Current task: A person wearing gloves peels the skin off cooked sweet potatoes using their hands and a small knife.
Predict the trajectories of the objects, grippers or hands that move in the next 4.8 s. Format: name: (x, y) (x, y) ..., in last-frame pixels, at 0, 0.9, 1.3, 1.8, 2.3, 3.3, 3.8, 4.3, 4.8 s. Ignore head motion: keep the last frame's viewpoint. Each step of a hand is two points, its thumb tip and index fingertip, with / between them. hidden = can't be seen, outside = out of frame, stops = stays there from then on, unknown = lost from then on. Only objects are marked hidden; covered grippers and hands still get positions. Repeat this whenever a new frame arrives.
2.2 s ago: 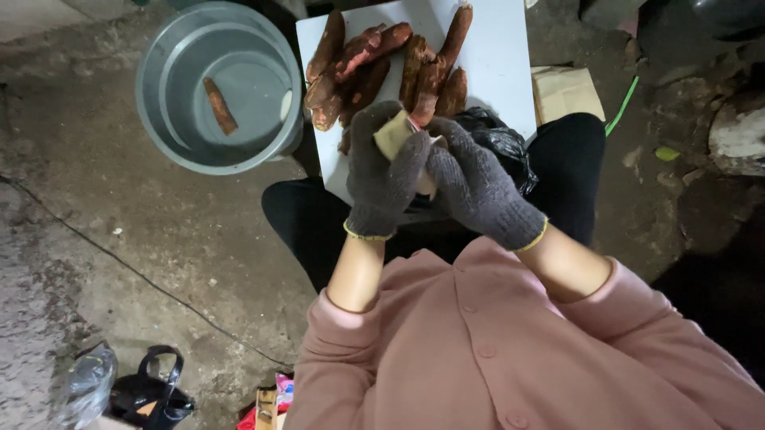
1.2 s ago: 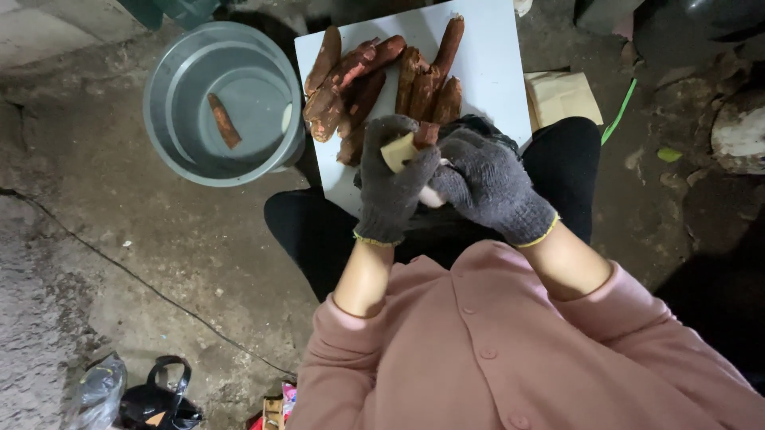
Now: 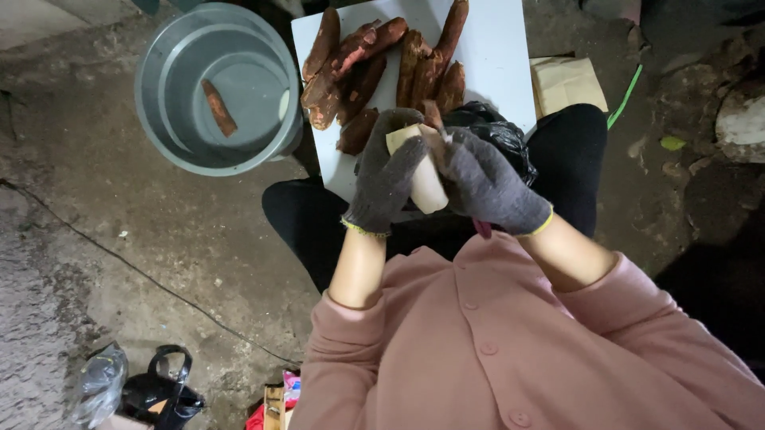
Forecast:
pale peeled tuber: (418, 168) (430, 161) (434, 155) (439, 159) (407, 164) (426, 142) (426, 144) (430, 152) (433, 157)
small pink-handled knife: (460, 173) (482, 138) (484, 138) (510, 122) (494, 142) (459, 184) (449, 175) (449, 171) (459, 154)
strip of brown tuber peel: (434, 129) (451, 136) (453, 129) (467, 134) (472, 124) hidden hidden hidden hidden
left hand: (424, 135)/(420, 117) (442, 144)/(431, 118) (444, 150)/(441, 130) (443, 154)/(446, 138) (401, 159)/(421, 156) (404, 138)/(430, 140) (410, 151)/(412, 133) (409, 136)/(442, 141) (416, 141)/(435, 142)
right hand: (436, 151)/(434, 159) (460, 142)/(460, 134) (452, 142)/(458, 128) (479, 121)/(481, 117) (491, 138)/(489, 132) (448, 198)/(434, 177) (429, 194)/(426, 163) (443, 179)/(444, 169) (443, 163)/(444, 150)

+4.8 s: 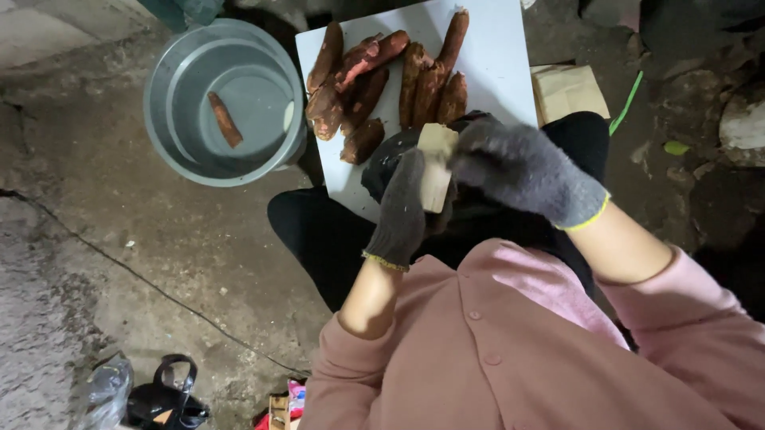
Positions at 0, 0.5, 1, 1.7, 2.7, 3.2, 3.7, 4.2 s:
pale peeled tuber: (435, 166) (428, 162) (430, 159) (428, 155) (436, 165) (421, 175) (424, 176) (422, 188)
small pink-handled knife: (460, 164) (454, 152) (455, 169) (444, 166) (505, 160) (468, 184) (483, 152) (441, 197)
left hand: (418, 150)/(437, 151) (419, 146)/(434, 146) (427, 144)/(438, 143) (435, 142)/(439, 136) (439, 155)/(436, 137) (429, 163)/(421, 148) (432, 187)/(426, 149) (445, 205)/(425, 152)
right hand: (445, 173)/(445, 160) (452, 169)/(443, 162) (436, 175)/(437, 159) (447, 158)/(449, 156) (485, 119)/(481, 121) (458, 136)/(458, 152) (485, 163)/(482, 180) (455, 203)/(436, 152)

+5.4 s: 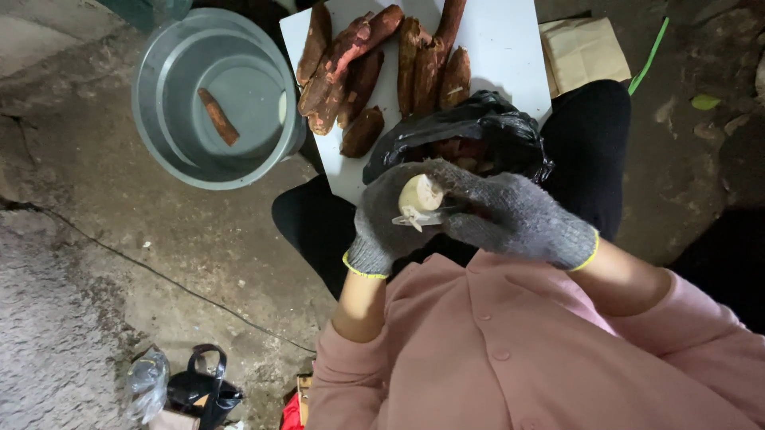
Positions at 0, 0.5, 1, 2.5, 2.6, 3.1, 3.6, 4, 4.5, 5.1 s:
pale peeled tuber: (420, 196) (422, 203) (418, 207) (426, 204) (421, 204) (429, 208) (423, 202) (401, 180) (401, 178) (409, 174)
small pink-handled knife: (440, 216) (436, 201) (435, 205) (450, 189) (448, 193) (447, 222) (428, 177) (456, 160) (474, 165) (458, 215)
left hand: (448, 209)/(421, 159) (443, 214)/(417, 167) (437, 212)/(410, 170) (466, 205)/(450, 182) (458, 208)/(443, 179) (453, 219)/(441, 176) (454, 205)/(426, 163) (421, 181)/(410, 155) (380, 156)/(420, 147) (381, 141)/(405, 130)
right hand: (450, 221)/(430, 164) (445, 210)/(415, 175) (449, 215)/(421, 173) (454, 202)/(420, 165) (456, 211)/(417, 168) (450, 226)/(424, 182) (430, 198)/(415, 172) (454, 167)/(448, 130) (466, 175)/(455, 139) (466, 237)/(439, 207)

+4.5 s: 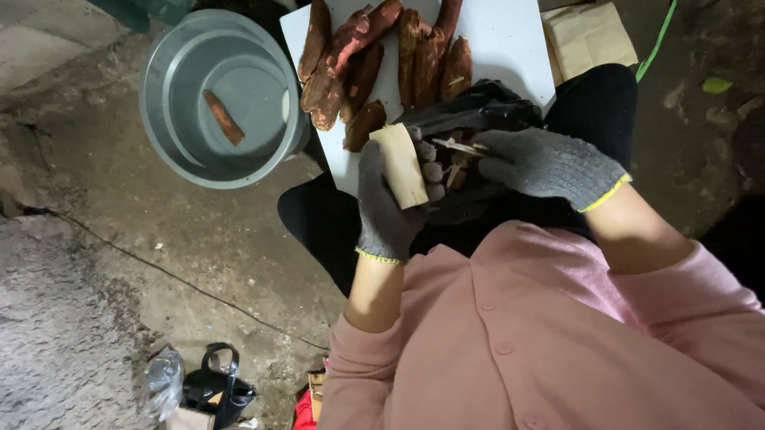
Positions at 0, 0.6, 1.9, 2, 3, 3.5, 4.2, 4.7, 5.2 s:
pale peeled tuber: (400, 166) (408, 162) (428, 164) (426, 167) (422, 157) (419, 156) (420, 151) (418, 147) (418, 154)
small pink-handled knife: (472, 149) (457, 198) (447, 141) (446, 152) (445, 170) (443, 180) (444, 184) (445, 190) (451, 183)
left hand: (378, 143)/(418, 135) (378, 128)/(403, 119) (397, 132)/(451, 148) (396, 131)/(450, 151) (421, 166)/(412, 132) (390, 118)/(429, 125) (422, 137)/(422, 130) (391, 111)/(419, 113) (391, 100)/(411, 105)
right hand: (464, 159)/(453, 124) (465, 220)/(437, 190) (460, 159)/(443, 123) (456, 165)/(440, 129) (463, 182)/(437, 160) (462, 185)/(434, 161) (469, 196)/(443, 171) (471, 196)/(442, 175) (488, 183)/(445, 178)

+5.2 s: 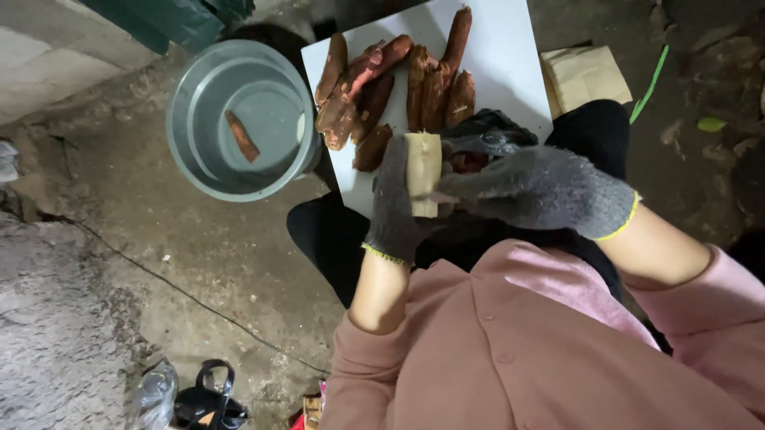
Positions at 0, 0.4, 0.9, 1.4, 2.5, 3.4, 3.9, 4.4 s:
pale peeled tuber: (423, 174) (426, 174) (437, 179) (408, 197) (435, 178) (441, 184) stops
small pink-handled knife: (452, 198) (457, 150) (465, 150) (508, 133) (513, 88) (435, 142) (470, 106) (475, 152)
black plastic bag: (472, 146) (472, 146) (472, 146) (459, 173) (455, 168) (446, 179) stops
left hand: (400, 126)/(418, 131) (386, 140)/(396, 143) (422, 121)/(425, 126) (421, 178)/(417, 180) (454, 177)/(443, 181) (459, 182)/(449, 181) stops
right hand: (485, 199)/(447, 193) (469, 185)/(465, 142) (462, 165)/(456, 113) (489, 167)/(498, 114) (499, 106)/(503, 93) (435, 151)/(434, 137) (461, 131)/(469, 132) (479, 177)/(469, 160)

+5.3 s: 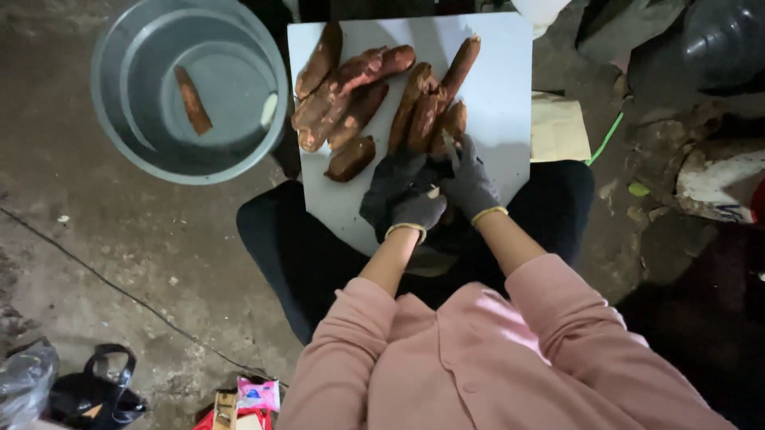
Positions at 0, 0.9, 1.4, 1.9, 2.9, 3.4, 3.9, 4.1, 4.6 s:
pale peeled tuber: (433, 192) (429, 152) (413, 164) (433, 185) (435, 206) (442, 215) (440, 216) (442, 217) (455, 217)
small pink-handled knife: (453, 153) (450, 117) (506, 112) (564, 128) (468, 216) (482, 241) (475, 241) (479, 236) (491, 197)
black plastic bag: (416, 191) (430, 167) (433, 157) (449, 176) stops
left hand: (452, 181)/(433, 182) (438, 159)/(431, 162) (413, 141)/(431, 153) (414, 154)/(463, 181) (422, 175)/(461, 183) (417, 193)/(445, 190) (406, 214)/(421, 198) (434, 206)/(445, 182) (442, 214)/(443, 181)
right hand: (439, 180)/(457, 132) (433, 137)/(445, 97) (473, 116)/(498, 99) (545, 135)/(538, 122) (484, 224)/(484, 191) (479, 248)/(475, 222) (489, 251)/(480, 230) (486, 249)/(478, 228) (493, 214)/(484, 207)

